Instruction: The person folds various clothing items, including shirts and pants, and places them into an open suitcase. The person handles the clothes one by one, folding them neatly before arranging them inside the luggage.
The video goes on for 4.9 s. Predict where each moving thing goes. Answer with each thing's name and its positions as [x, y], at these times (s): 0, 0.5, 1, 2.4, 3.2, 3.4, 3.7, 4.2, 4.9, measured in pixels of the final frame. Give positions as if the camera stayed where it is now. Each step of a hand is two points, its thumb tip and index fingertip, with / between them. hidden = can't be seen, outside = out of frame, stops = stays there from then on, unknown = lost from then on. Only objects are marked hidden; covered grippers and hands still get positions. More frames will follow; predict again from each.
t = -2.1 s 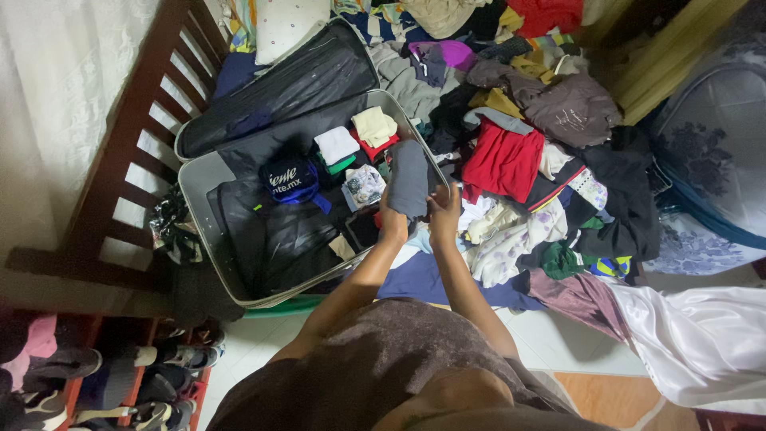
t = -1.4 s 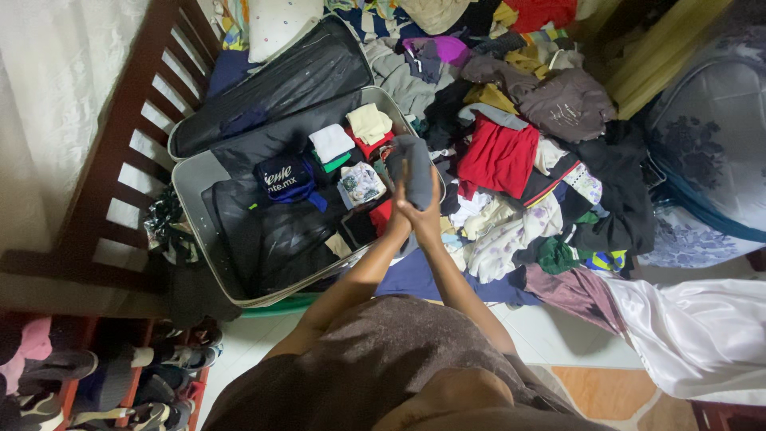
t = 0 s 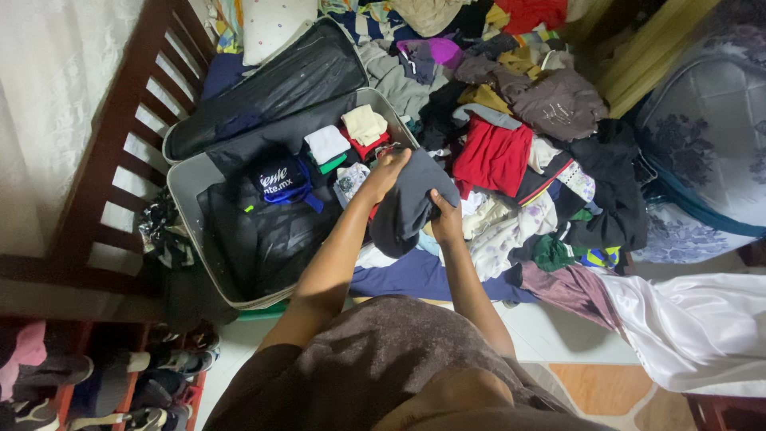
dark gray garment: [414, 198] [421, 190] [415, 188] [404, 180] [434, 180] [436, 179] [441, 178] [438, 180] [417, 185]
left hand: [407, 152]/[415, 165] [414, 178]/[397, 156] [401, 163]/[397, 158] [392, 195]/[394, 192] [409, 207]/[426, 171] [407, 204]/[433, 175] [419, 200]/[427, 171] [423, 204]/[404, 178] [408, 192]/[406, 183]
right hand: [433, 190]/[434, 176] [454, 185]/[442, 176] [444, 191]/[435, 181] [425, 188]/[435, 167] [438, 196]/[434, 181] [433, 196]/[433, 181] [451, 190]/[445, 181] [460, 192]/[447, 179] [433, 194]/[432, 188]

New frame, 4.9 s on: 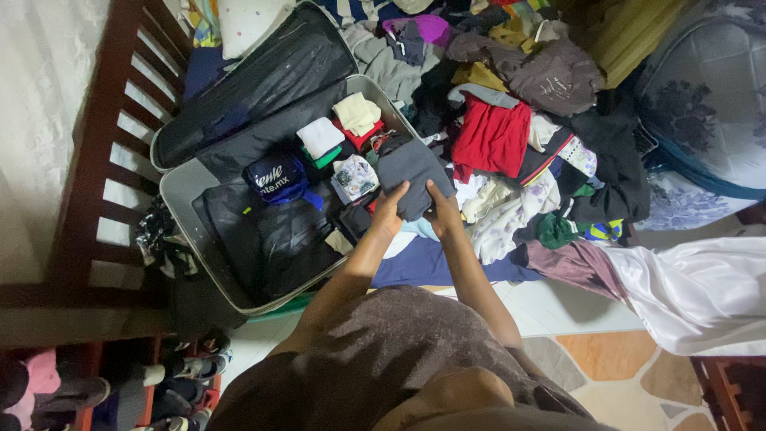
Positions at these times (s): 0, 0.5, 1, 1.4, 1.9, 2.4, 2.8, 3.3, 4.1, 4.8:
dark gray garment: [414, 176] [410, 171] [372, 169] [386, 194] [381, 207] [385, 208] [366, 204] [367, 202] [374, 206] [374, 206]
left hand: [405, 185]/[402, 174] [403, 181]/[399, 169] [374, 170]/[367, 163] [388, 192]/[376, 186] [386, 205]/[373, 195] [395, 209]/[393, 180] [380, 212]/[396, 202] [385, 219]/[394, 201] [404, 214]/[407, 209] [441, 211]/[444, 209]
right hand: [431, 185]/[430, 178] [430, 187]/[445, 174] [415, 231]/[409, 219] [409, 255]/[402, 246] [414, 283]/[412, 267] [410, 281]/[407, 267] [410, 277]/[405, 268] [411, 269]/[406, 261] [441, 235]/[435, 232] [528, 193]/[538, 187]

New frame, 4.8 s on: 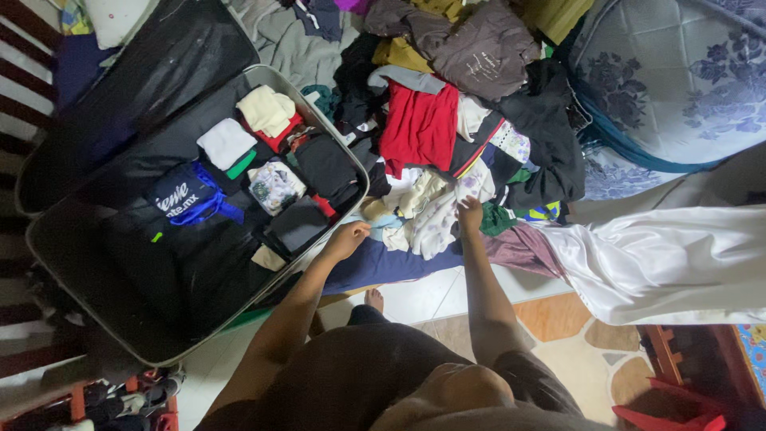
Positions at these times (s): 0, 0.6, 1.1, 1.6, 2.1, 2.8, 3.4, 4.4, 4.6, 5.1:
white garment with purple floral print: [450, 212] [447, 213] [445, 185] [429, 197] [382, 217] [352, 237] [330, 229] [335, 248] [325, 248] [319, 254]
left hand: [365, 233]/[369, 228] [370, 208]/[376, 201] [382, 206]/[384, 199] [389, 167]/[411, 168] [380, 187]/[376, 169] [335, 203]/[326, 188] [309, 208]/[301, 201] [253, 224]/[246, 223] [226, 220]/[216, 218] [180, 226]/[153, 222]
right hand: [457, 198]/[466, 189] [443, 198]/[454, 192] [468, 155]/[467, 150] [400, 210]/[428, 200] [396, 232]/[394, 210] [381, 183]/[394, 170] [345, 220]/[346, 207] [405, 249]/[401, 231] [402, 253]/[403, 227] [433, 218]/[433, 215]

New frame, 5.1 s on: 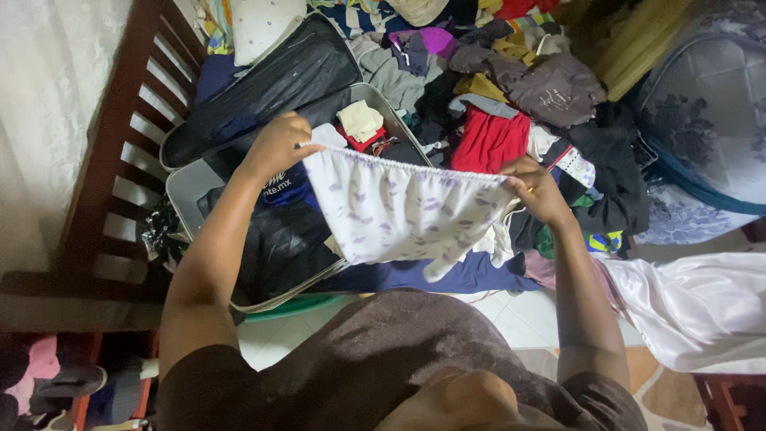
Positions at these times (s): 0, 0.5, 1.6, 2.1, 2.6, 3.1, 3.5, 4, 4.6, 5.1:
white garment with purple floral print: [405, 210] [404, 185] [425, 186] [412, 186] [408, 196] [401, 199] [398, 204] [397, 209] [404, 201] [405, 201]
left hand: [320, 153]/[303, 148] [302, 96]/[307, 106] [373, 124]/[390, 124] [409, 155]/[409, 150] [413, 176]/[405, 154] [395, 167]/[394, 144] [395, 169]/[397, 148] [398, 175]/[400, 157] [385, 171]/[388, 153] [387, 167]/[389, 144]
right hand: [508, 184]/[507, 185] [506, 167]/[514, 157] [512, 126]/[497, 127] [424, 156]/[429, 156] [422, 166]/[418, 158] [444, 165]/[440, 161] [431, 196]/[432, 185] [429, 203]/[425, 197] [451, 162]/[458, 157] [427, 192]/[427, 174]

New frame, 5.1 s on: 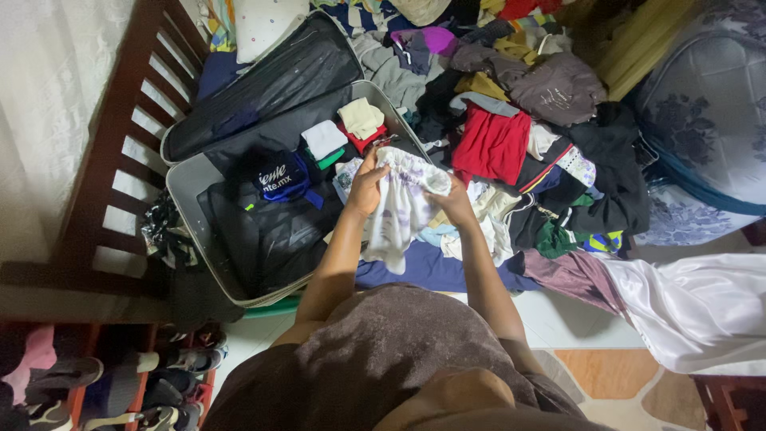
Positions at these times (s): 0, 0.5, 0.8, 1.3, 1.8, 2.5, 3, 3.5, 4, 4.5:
white garment with purple floral print: [403, 201] [406, 201] [408, 206] [415, 210] [433, 165] [426, 196] [446, 187] [449, 178] [421, 174] [413, 172]
left hand: [385, 167]/[388, 145] [389, 164]/[395, 150] [399, 189]/[400, 158] [398, 167]/[395, 161] [432, 180]/[430, 159] [426, 170]/[436, 169] [442, 193]/[437, 157] [434, 191]/[431, 173] [404, 180]/[416, 175] [409, 176]/[417, 163]
right hand: [425, 193]/[426, 175] [420, 200]/[419, 182] [441, 182]/[436, 175] [452, 181]/[445, 181] [438, 181]/[435, 164] [436, 189]/[437, 164] [469, 169]/[453, 166] [464, 175]/[450, 161] [430, 192]/[450, 176] [412, 185]/[426, 160]

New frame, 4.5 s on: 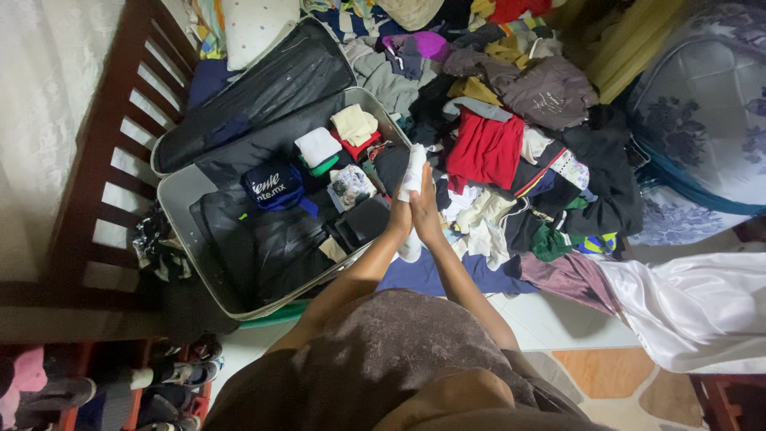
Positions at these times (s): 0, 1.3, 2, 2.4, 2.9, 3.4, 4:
white garment with purple floral print: [413, 177] [426, 182] [414, 181] [410, 181] [426, 180] [441, 180] [433, 180]
left hand: [409, 181]/[416, 168] [412, 192]/[419, 188] [408, 197]/[413, 187] [397, 189]/[410, 181] [430, 199]/[415, 171] [433, 219]/[419, 173] [422, 201]/[423, 190]
right hand: [413, 191]/[426, 165] [450, 187]/[439, 180] [425, 196]/[435, 180] [418, 198]/[433, 174] [406, 203]/[435, 169] [451, 187]/[444, 178] [453, 189]/[441, 176]

